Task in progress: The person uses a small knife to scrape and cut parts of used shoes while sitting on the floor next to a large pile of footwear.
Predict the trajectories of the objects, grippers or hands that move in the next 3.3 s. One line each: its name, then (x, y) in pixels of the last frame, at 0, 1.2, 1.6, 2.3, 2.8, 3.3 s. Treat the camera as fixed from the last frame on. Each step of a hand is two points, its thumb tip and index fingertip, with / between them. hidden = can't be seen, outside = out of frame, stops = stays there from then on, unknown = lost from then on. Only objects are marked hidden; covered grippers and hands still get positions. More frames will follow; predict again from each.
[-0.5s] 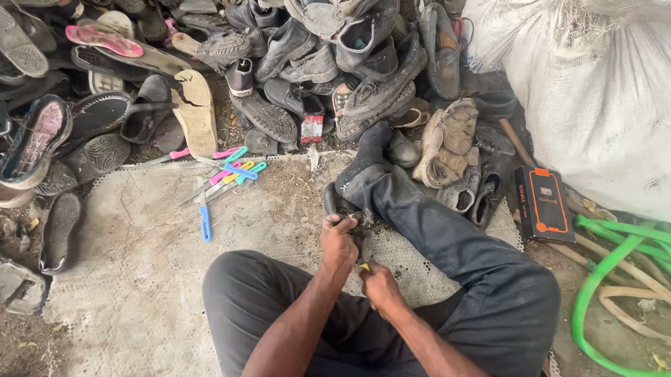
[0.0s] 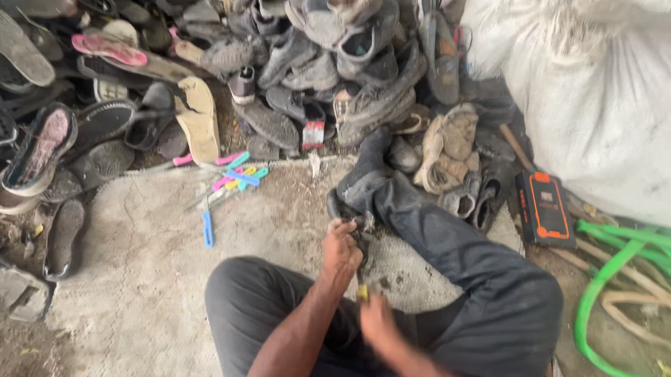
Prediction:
small yellow-handled knife: (363, 290) (374, 271) (367, 235) (358, 241) (355, 264) (352, 281)
worn black shoe: (346, 223) (355, 232) (326, 241) (329, 239) (330, 238) (323, 232)
left hand: (352, 224)/(339, 220) (358, 254)/(360, 249) (355, 236)/(354, 230) (345, 224)/(341, 218) (337, 220)/(335, 218) (330, 216)/(328, 212)
right hand: (360, 289)/(357, 297) (371, 270)/(372, 277) (368, 239)/(372, 239) (360, 250)/(363, 252) (354, 268)/(356, 268) (350, 284)/(353, 283)

